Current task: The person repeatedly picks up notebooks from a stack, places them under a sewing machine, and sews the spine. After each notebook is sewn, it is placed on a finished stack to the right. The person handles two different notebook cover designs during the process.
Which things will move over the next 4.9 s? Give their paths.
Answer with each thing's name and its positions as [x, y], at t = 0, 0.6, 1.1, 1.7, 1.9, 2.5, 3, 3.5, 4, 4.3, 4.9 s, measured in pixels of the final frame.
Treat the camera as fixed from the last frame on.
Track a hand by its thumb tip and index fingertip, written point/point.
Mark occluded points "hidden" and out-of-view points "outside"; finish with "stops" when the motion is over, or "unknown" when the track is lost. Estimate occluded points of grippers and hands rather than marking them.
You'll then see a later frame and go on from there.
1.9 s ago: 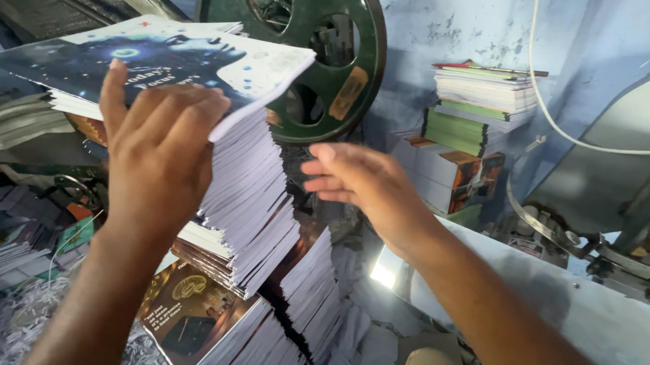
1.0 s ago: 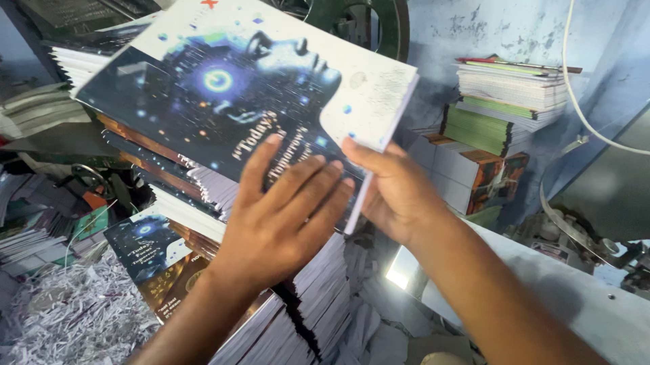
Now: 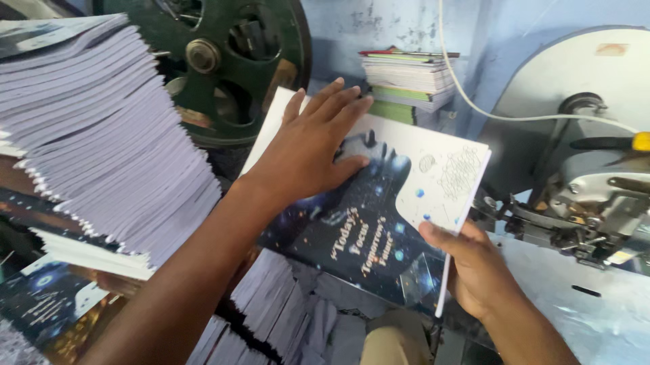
notebook with blue and white face cover: [355, 198] [416, 244] [438, 265] [458, 281] [458, 285] [457, 292] [455, 297] [458, 292] [456, 298] [456, 310] [449, 295]
left hand: [363, 161]/[365, 99] [416, 193]/[429, 161] [437, 214]/[451, 183] [451, 230]/[464, 215] [451, 234]/[466, 216] [414, 220]/[402, 201] [378, 234]/[382, 231] [330, 276]/[364, 258] [363, 287]/[370, 267] [374, 323]/[380, 301] [388, 333]/[390, 317]
right hand: [429, 226]/[418, 212] [492, 271]/[477, 254] [515, 292]/[498, 276] [525, 306]/[511, 301] [526, 310]/[514, 304] [535, 317]/[524, 303] [534, 323]/[519, 310] [553, 324]/[532, 317] [552, 325]/[533, 324] [544, 322]/[519, 312] [536, 297]/[499, 292]

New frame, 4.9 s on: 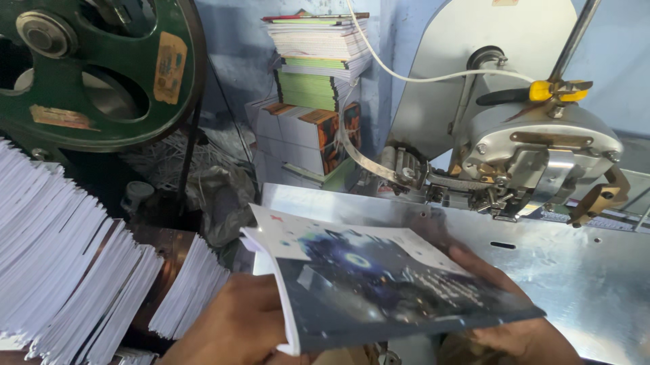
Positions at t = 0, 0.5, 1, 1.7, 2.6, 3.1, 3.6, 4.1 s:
notebook with blue and white face cover: [381, 279] [319, 275] [299, 277] [286, 268] [253, 229] [285, 231] [316, 234] [336, 242]
left hand: [311, 346]/[313, 327] [234, 247]/[244, 238] [202, 243]/[210, 236] [195, 254]/[204, 251] [171, 235]/[178, 227] [231, 190]/[236, 187] [270, 188]/[273, 186] [293, 193]/[271, 163]
right hand: [462, 258]/[431, 259] [463, 239]/[414, 266] [466, 270]/[418, 251] [409, 261]/[389, 253] [347, 246]/[332, 230] [366, 213]/[356, 210] [386, 211]/[387, 222] [400, 215]/[418, 240]

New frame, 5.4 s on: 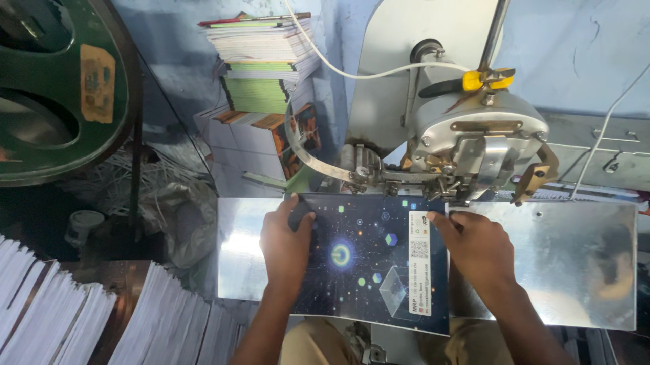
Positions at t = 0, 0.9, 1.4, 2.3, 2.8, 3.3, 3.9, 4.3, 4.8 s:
notebook with blue and white face cover: [366, 262] [404, 260] [414, 259] [411, 257] [411, 258] [413, 259] [441, 260] [459, 260] [473, 262]
left hand: [309, 216]/[292, 199] [344, 215]/[328, 195] [355, 217]/[338, 197] [352, 216]/[334, 197] [352, 217]/[333, 198] [349, 225]/[332, 202] [376, 229]/[365, 204] [396, 227]/[383, 204] [409, 229]/[394, 205]
right hand: [432, 216]/[450, 240] [473, 219]/[491, 240] [485, 224]/[491, 193] [483, 224]/[484, 193] [483, 224]/[483, 193] [484, 225]/[487, 193] [493, 229]/[492, 194] [511, 229]/[516, 196] [524, 228]/[530, 196]

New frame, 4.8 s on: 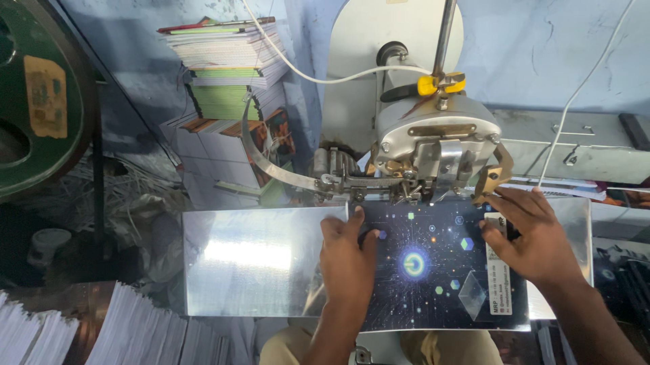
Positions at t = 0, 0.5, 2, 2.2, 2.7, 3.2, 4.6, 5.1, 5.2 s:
notebook with blue and white face cover: [437, 265] [438, 265] [473, 265] [478, 266] [487, 266] [490, 265] [497, 265] [507, 264] [511, 264]
left hand: [375, 235]/[359, 212] [374, 234]/[360, 211] [403, 242]/[391, 217] [408, 240]/[397, 215] [419, 241]/[406, 215] [421, 241]/[408, 214] [420, 250]/[414, 213] [428, 252]/[421, 215] [431, 254]/[425, 216]
right hand: [484, 229]/[490, 197] [487, 228]/[492, 198] [456, 234]/[453, 197] [463, 233]/[459, 198] [472, 233]/[468, 197] [476, 234]/[475, 199] [490, 236]/[484, 196] [527, 241]/[519, 192] [531, 237]/[524, 192]

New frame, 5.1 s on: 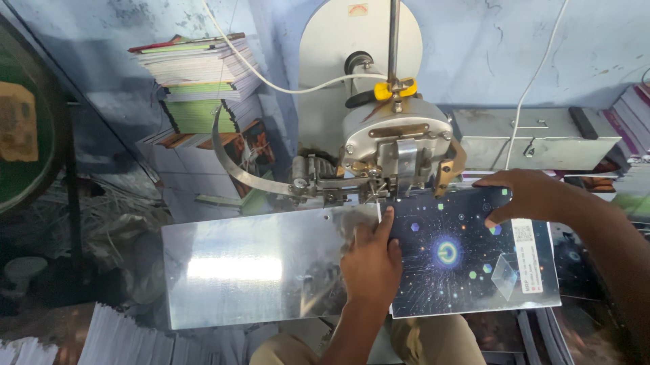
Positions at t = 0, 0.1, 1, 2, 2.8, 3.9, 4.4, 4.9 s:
notebook with blue and white face cover: [468, 250] [474, 249] [534, 240] outside outside outside outside outside
left hand: [395, 244]/[387, 211] [398, 246]/[390, 212] [440, 269]/[420, 219] [572, 283]/[525, 245] outside [618, 242]/[617, 218] [617, 248]/[618, 223] [605, 235]/[594, 215]
right hand: [486, 228]/[477, 184] [489, 224]/[482, 184] [539, 203]/[534, 184] outside outside outside outside outside

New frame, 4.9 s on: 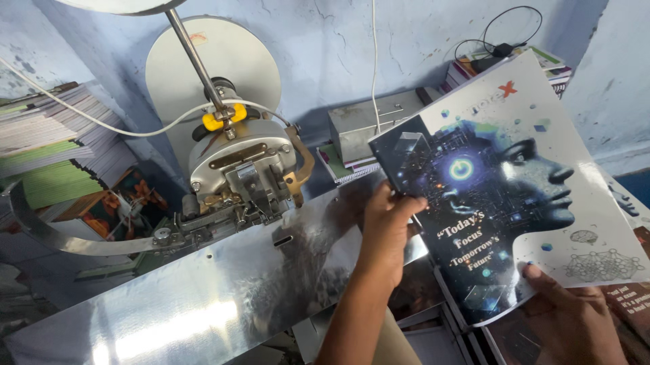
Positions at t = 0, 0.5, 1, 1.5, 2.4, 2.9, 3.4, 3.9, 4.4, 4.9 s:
notebook with blue and white face cover: [503, 193] [514, 226] [522, 244] [506, 258] [441, 277] [411, 287] stops
left hand: [421, 202]/[417, 185] [380, 210]/[380, 197] [374, 219]/[374, 208] [417, 238]/[417, 220] [414, 235]/[415, 218] [412, 234]/[414, 217] [411, 233]/[414, 217] [411, 236]/[411, 218] [408, 237]/[407, 217] [404, 245]/[400, 228]
right hand: [525, 289]/[524, 279] [545, 298]/[556, 282] [557, 315]/[563, 297] [526, 306]/[525, 300] [456, 299]/[457, 300] [448, 284]/[460, 298] [462, 231]/[466, 235] [443, 187]/[449, 178] [389, 189]/[386, 171] [350, 204]/[352, 182]

